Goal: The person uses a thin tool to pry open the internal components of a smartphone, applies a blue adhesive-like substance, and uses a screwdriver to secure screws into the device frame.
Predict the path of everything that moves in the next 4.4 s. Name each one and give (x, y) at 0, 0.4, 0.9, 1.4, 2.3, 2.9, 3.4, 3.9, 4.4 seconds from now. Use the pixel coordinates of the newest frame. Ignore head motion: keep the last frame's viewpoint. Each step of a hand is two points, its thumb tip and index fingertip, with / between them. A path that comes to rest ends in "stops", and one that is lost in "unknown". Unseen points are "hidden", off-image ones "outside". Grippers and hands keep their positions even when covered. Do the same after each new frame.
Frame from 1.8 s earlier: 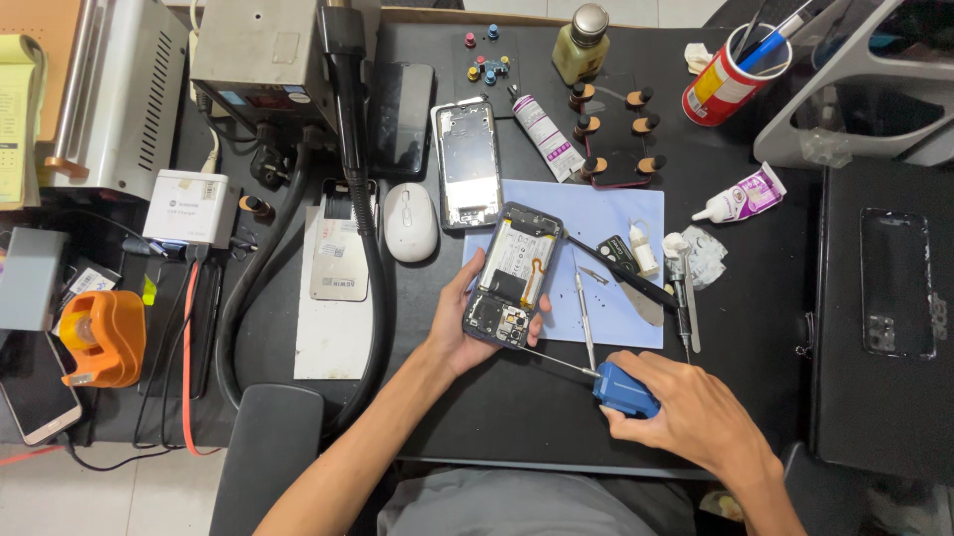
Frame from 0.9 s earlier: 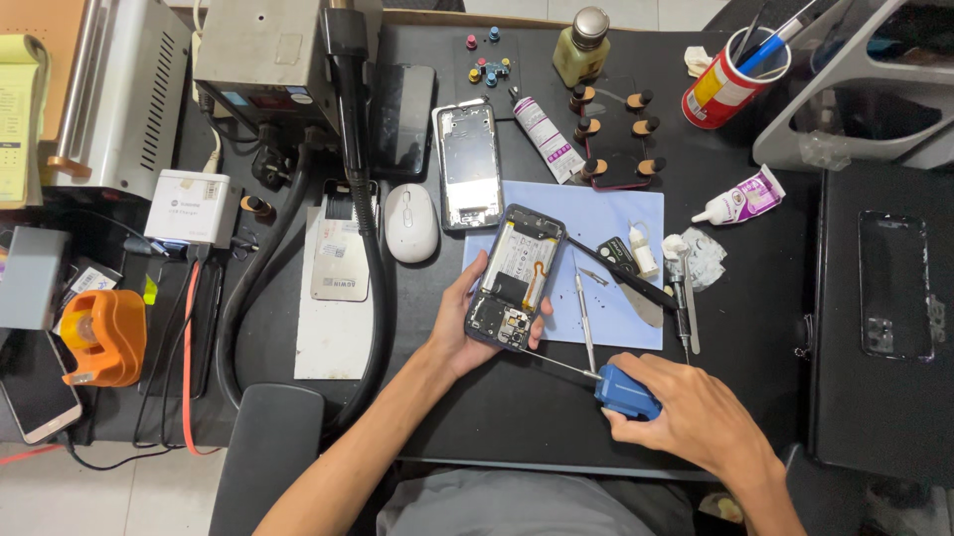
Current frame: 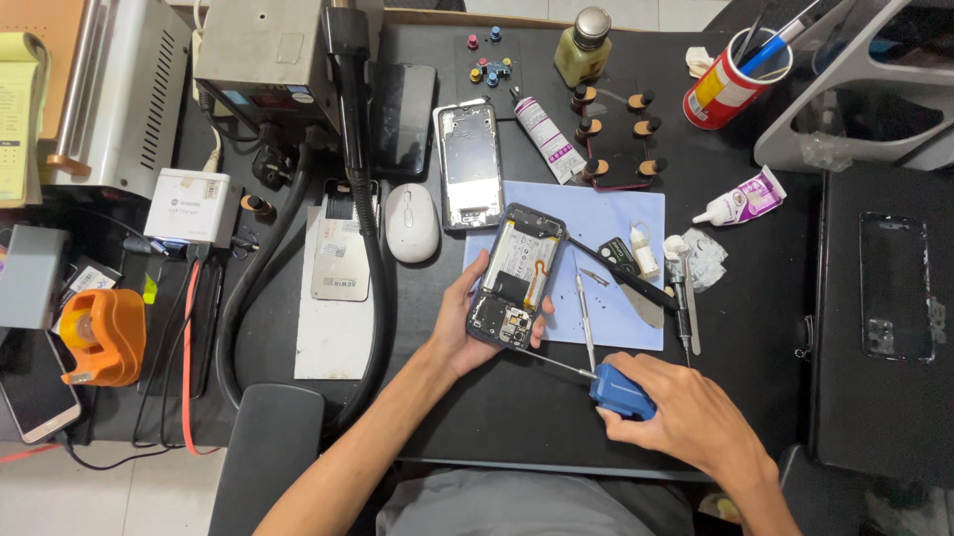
opened smartphone with exposed battery: (516, 277) (517, 278) (519, 278) (525, 281) (520, 279) (518, 279) (525, 285) (544, 309) (546, 323)
blue rotary tool with thin metal shaft: (628, 395) (628, 395) (627, 395) (628, 397) (630, 398) (634, 401) (660, 376) (675, 378) (674, 382)
left hand: (482, 249)/(546, 268) (485, 250)/(548, 269) (486, 249)/(551, 270) (492, 253)/(555, 274) (486, 251)/(551, 272) (485, 253)/(549, 273) (492, 257)/(558, 274) (507, 279)/(575, 295) (508, 288)/(579, 313)
right hand: (601, 417)/(606, 365) (602, 418)/(607, 366) (600, 417)/(605, 364) (602, 418)/(607, 366) (604, 420)/(611, 368) (608, 422)/(616, 375) (635, 376)/(631, 343) (680, 361)/(642, 333) (684, 367)/(639, 335)

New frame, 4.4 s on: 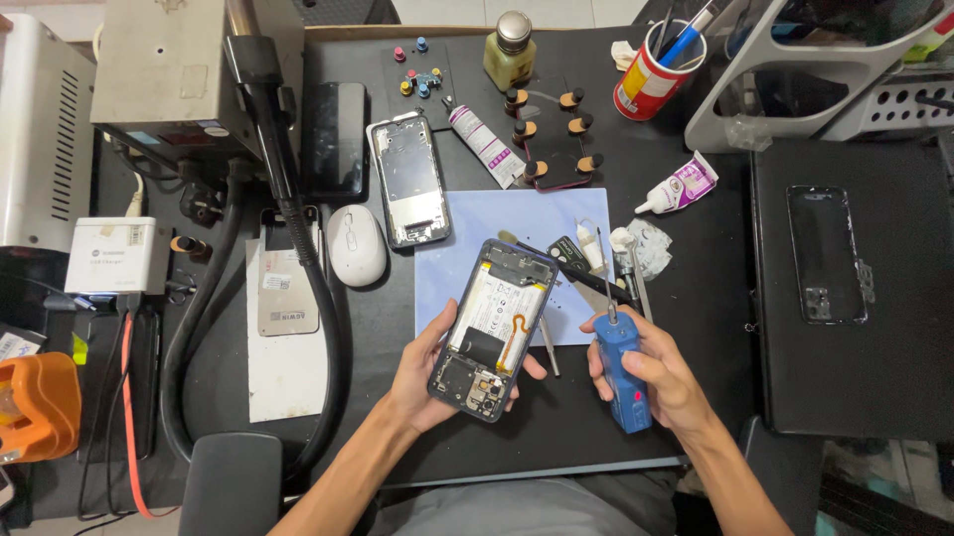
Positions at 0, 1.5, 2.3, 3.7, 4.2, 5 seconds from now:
opened smartphone with exposed battery: (493, 331) (499, 302) (503, 306) (493, 306) (498, 310) (501, 318)
blue rotary tool with thin metal shaft: (623, 372) (622, 384) (622, 385) (603, 387) (612, 394) (613, 399)
left hand: (451, 300)/(525, 316) (470, 322)/(496, 303) (475, 324)/(499, 308) (496, 337)/(496, 305) (483, 338)/(501, 308) (459, 363)/(489, 281)
right hand: (629, 357)/(587, 330) (638, 373)/(585, 346) (637, 374)/(587, 349) (597, 382)/(562, 347) (623, 396)/(569, 358) (628, 413)/(571, 375)

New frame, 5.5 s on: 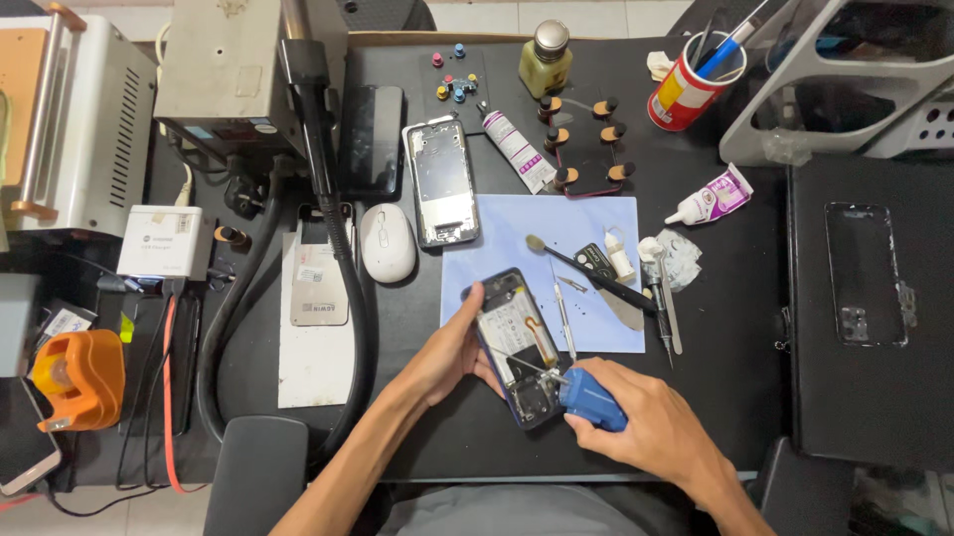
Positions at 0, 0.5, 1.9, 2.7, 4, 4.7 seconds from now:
opened smartphone with exposed battery: (520, 348) (513, 355) (508, 362) (512, 355) (531, 330) (510, 334)
blue rotary tool with thin metal shaft: (593, 402) (584, 407) (698, 318) (722, 320) stops
silver precision knife: (565, 320) (565, 320) (565, 320) (610, 328) (636, 384) (695, 374)
left hand: (473, 287)/(526, 317) (473, 288)/(520, 316) (505, 340)/(527, 322) (511, 363)/(522, 334) (475, 308)/(503, 312) (512, 339)/(515, 317)
right hand: (572, 423)/(574, 374) (569, 424)/(576, 372) (673, 312)/(735, 267) (611, 339)/(621, 329) (601, 358)/(603, 355) (748, 337)/(667, 349)

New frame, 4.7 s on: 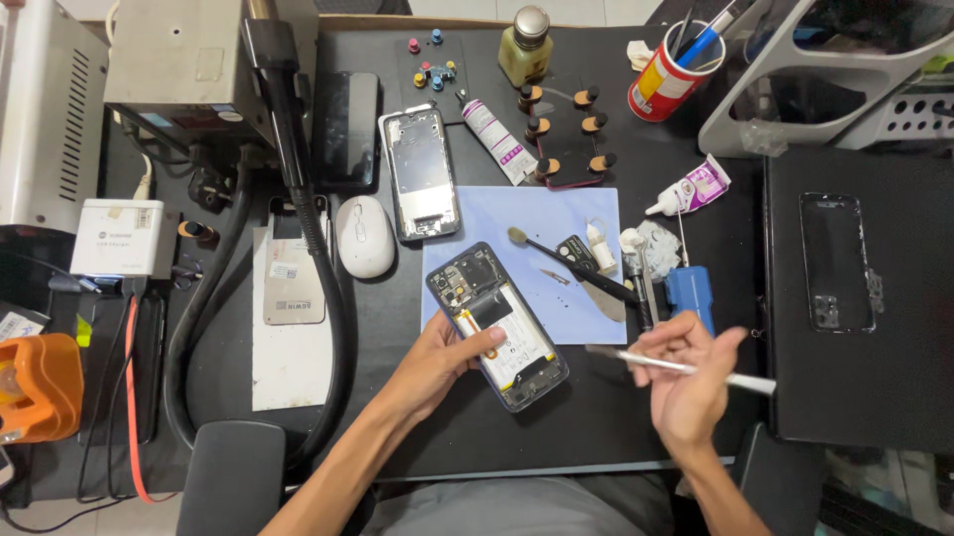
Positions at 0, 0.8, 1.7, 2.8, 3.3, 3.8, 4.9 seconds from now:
opened smartphone with exposed battery: (496, 328) (516, 377) (518, 399) (475, 343) (483, 348) (481, 349) (466, 344)
silver precision knife: (689, 369) (646, 378) (630, 370) (670, 294) stops
black and silver precision screwdriver: (639, 296) (639, 296) (639, 296) (639, 296) (645, 303) (678, 296) (543, 316)
left hand: (498, 333)/(502, 310) (526, 377)/(529, 360) (529, 397)/(539, 374) (476, 324)/(491, 319) (492, 330)/(510, 324) (493, 331)/(508, 338) (481, 321)/(494, 322)
right hand: (732, 329)/(653, 342) (585, 357)/(607, 344) (595, 343)/(604, 330) (651, 311)/(660, 290) (638, 327)/(662, 324) (664, 299)/(676, 283) (527, 328)/(536, 302)

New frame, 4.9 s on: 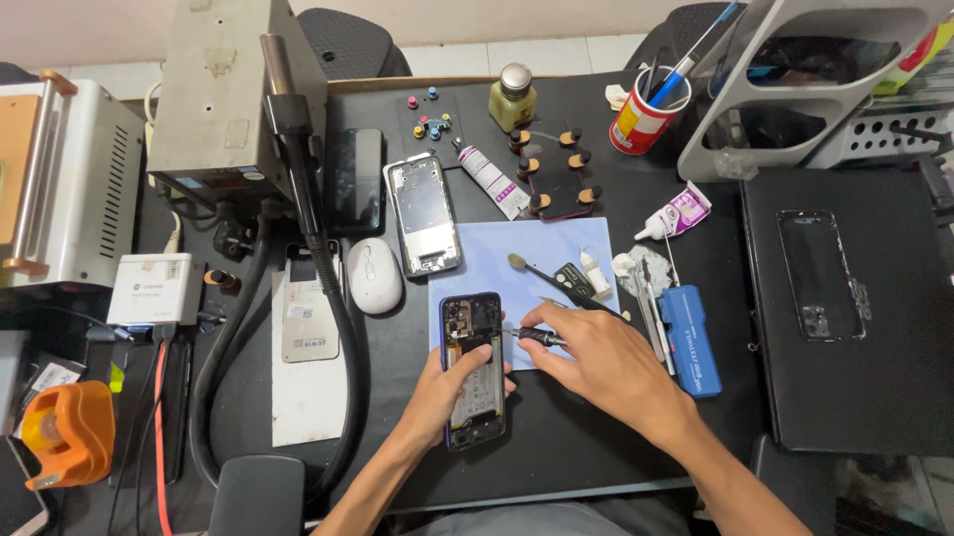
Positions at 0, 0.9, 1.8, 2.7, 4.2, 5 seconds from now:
right hand: (526, 349)/(533, 325) (530, 342)/(563, 347) (528, 337)/(560, 348) (531, 351)/(559, 324) (531, 359)/(551, 344) (535, 362)/(554, 346)

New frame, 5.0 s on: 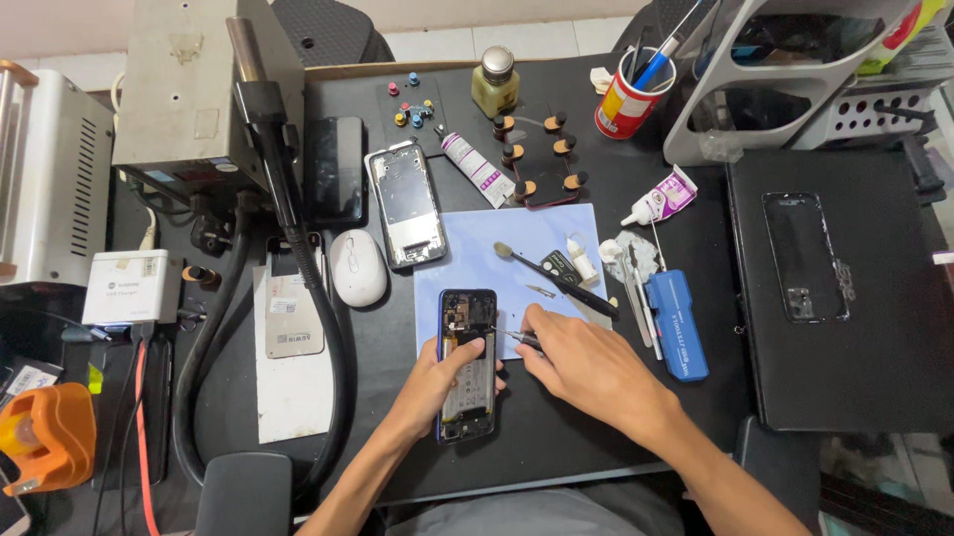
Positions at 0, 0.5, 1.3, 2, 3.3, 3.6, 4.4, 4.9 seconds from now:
opened smartphone with exposed battery: (467, 365) (486, 368) (504, 354) (520, 343) (452, 341) (449, 335) (438, 342) (457, 365)
black and silver precision screwdriver: (526, 339) (665, 316) (856, 289) (842, 275) (485, 10) (481, 13) hidden hidden
white and purple glue tube with black nozzle: (479, 168) (479, 168) (479, 168) (479, 168) (479, 168) (479, 168) (442, 152) (511, 89)
black hollow phone frame: (805, 258) (805, 258) (808, 255) (789, 249) stops
yellowish bottle with metal cap: (495, 85) (495, 85) (495, 85) (495, 85) (479, 68) (471, 76) (448, 80) (448, 80)
left hand: (479, 340)/(490, 343) (497, 344)/(515, 326) unknown
right hand: (519, 351)/(537, 334) (657, 321)/(664, 313) (794, 302)/(872, 295) (773, 292)/(864, 276) (456, 62)/(489, 27) (452, 62)/(485, 29) (429, 156)/(439, 124) (485, 87)/(525, 75)

